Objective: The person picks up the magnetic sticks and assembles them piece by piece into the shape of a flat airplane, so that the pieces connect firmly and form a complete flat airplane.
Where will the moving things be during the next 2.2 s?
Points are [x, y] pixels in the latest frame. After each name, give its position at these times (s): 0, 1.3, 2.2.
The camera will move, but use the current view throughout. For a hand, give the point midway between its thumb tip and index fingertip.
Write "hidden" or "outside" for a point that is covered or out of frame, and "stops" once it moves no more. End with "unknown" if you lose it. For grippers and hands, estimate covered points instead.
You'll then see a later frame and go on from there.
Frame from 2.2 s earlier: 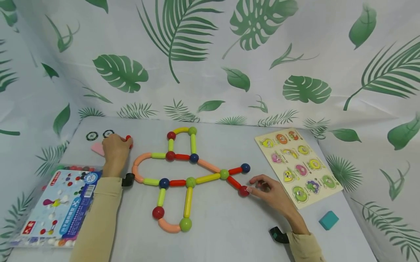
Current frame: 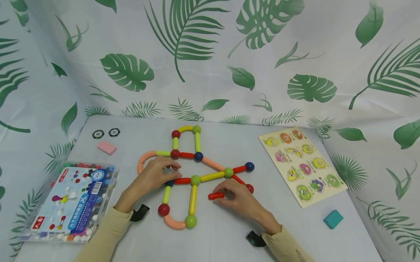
short red magnetic stick: [216, 196] [253, 175] [248, 177]
right hand: [222, 196] [260, 175] [257, 173]

